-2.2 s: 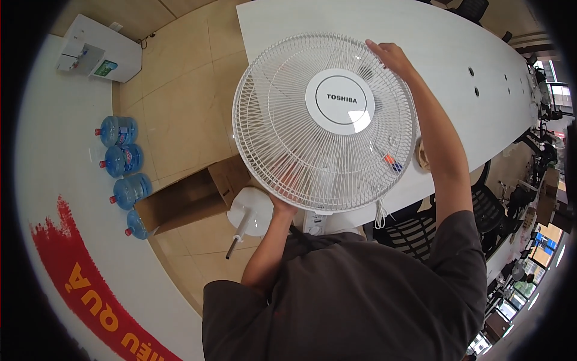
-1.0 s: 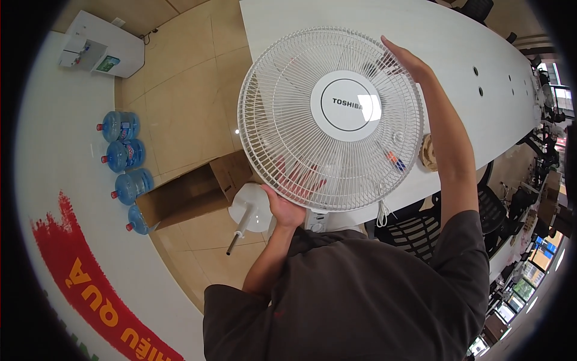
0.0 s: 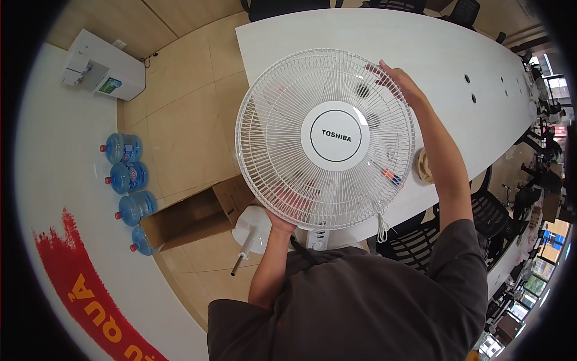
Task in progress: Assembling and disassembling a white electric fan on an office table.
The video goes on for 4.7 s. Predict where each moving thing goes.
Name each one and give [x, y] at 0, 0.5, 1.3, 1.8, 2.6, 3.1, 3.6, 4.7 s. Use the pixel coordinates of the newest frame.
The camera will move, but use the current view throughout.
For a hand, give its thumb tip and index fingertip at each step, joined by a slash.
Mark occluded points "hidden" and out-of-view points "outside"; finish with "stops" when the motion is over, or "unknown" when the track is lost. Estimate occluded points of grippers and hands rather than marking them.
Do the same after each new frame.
white Toshiba front fan grille: [330, 136] [329, 138] [329, 138] [313, 143] [321, 123] [501, 96] [485, 108] [445, 107]
white fan body with rear grille: [321, 170] [319, 170] [321, 174] [331, 142] [320, 137] [318, 136] [316, 140] [315, 147]
left hand: [265, 190]/[288, 173] [308, 195]/[312, 184] [323, 195]/[324, 182] [325, 191]/[318, 177] [322, 189]/[315, 175] [324, 183]/[316, 172] [318, 189]/[313, 181] [314, 193]/[311, 185]
right hand: [380, 61]/[371, 78] [385, 63]/[376, 81] [387, 61]/[380, 79] [390, 60]/[380, 73] [533, 50]/[500, 58] unknown

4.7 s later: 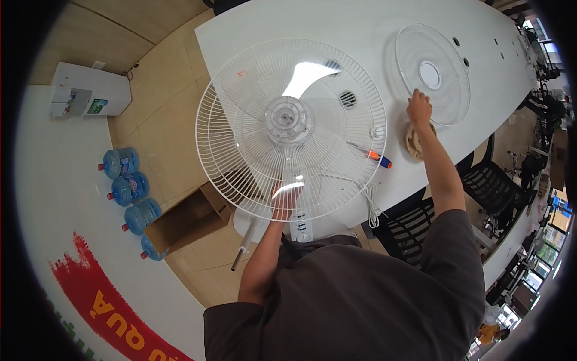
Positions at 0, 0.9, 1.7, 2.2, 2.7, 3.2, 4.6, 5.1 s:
white blade lock knob: [377, 132] [343, 93] [282, 111] [280, 115] [273, 125] [281, 116] stops
left hand: [295, 184]/[293, 176] [305, 179]/[300, 168] [315, 174]/[303, 160] [314, 175]/[302, 159] [316, 174]/[303, 160] [314, 175]/[302, 164] [314, 180]/[319, 170] [312, 181]/[317, 173]
right hand: [409, 99]/[413, 94] [354, 78]/[343, 79] [307, 102]/[294, 92] [285, 104]/[306, 98] [290, 115]/[297, 107] [303, 112]/[292, 102] [308, 112]/[293, 108] [296, 113]/[292, 100]

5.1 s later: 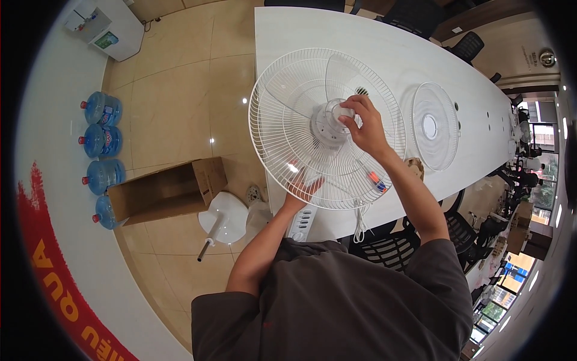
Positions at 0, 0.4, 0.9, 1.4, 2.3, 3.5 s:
left hand: [316, 185]/[323, 179] [317, 181]/[317, 173] [248, 170]/[242, 167] [337, 143]/[330, 143] [331, 132]/[335, 131] [337, 132]/[338, 133]

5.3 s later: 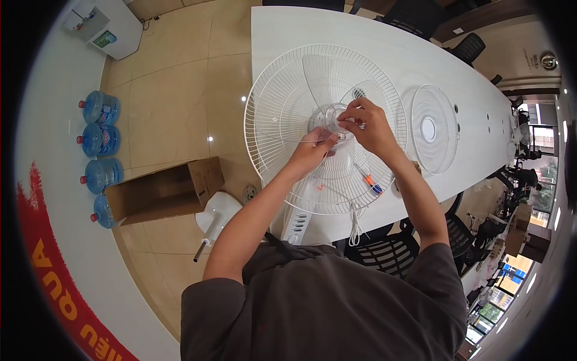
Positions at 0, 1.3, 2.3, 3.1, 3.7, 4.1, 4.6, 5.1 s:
right hand: [347, 127]/[340, 117] [342, 126]/[342, 113] [347, 117]/[352, 104] [344, 131]/[343, 117] [346, 128]/[348, 114] [350, 122]/[352, 109] [344, 131]/[344, 112] [346, 122]/[349, 111]

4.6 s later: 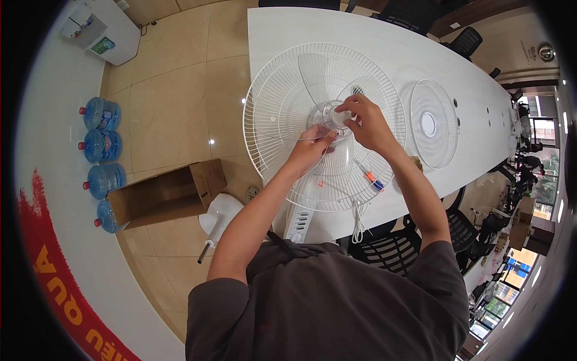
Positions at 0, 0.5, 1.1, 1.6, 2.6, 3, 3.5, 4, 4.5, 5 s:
left hand: [334, 131]/[334, 132] [333, 133]/[334, 133] [331, 131]/[332, 134] [331, 128]/[332, 129] [333, 135]/[323, 104] stops
right hand: [342, 127]/[341, 108] [344, 119]/[346, 108] [337, 119]/[342, 106] [331, 124]/[334, 110] [332, 117]/[336, 107] [335, 118]/[340, 107] [334, 119]/[340, 111] [323, 117]/[335, 109] stops

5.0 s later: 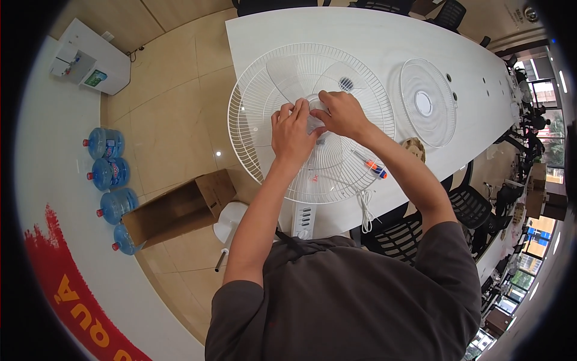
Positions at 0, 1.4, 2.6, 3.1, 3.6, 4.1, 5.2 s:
left hand: [320, 131]/[306, 103] [321, 133]/[304, 103] [306, 196]/[301, 188] [323, 135]/[308, 114] [320, 130]/[304, 102] [317, 131]/[304, 102] [312, 192]/[304, 179]
right hand: [314, 115]/[326, 106] [342, 110]/[352, 100] [383, 120]/[380, 112] [384, 119]/[381, 111] [314, 112]/[325, 104] [317, 115]/[324, 105] [315, 112]/[322, 100]

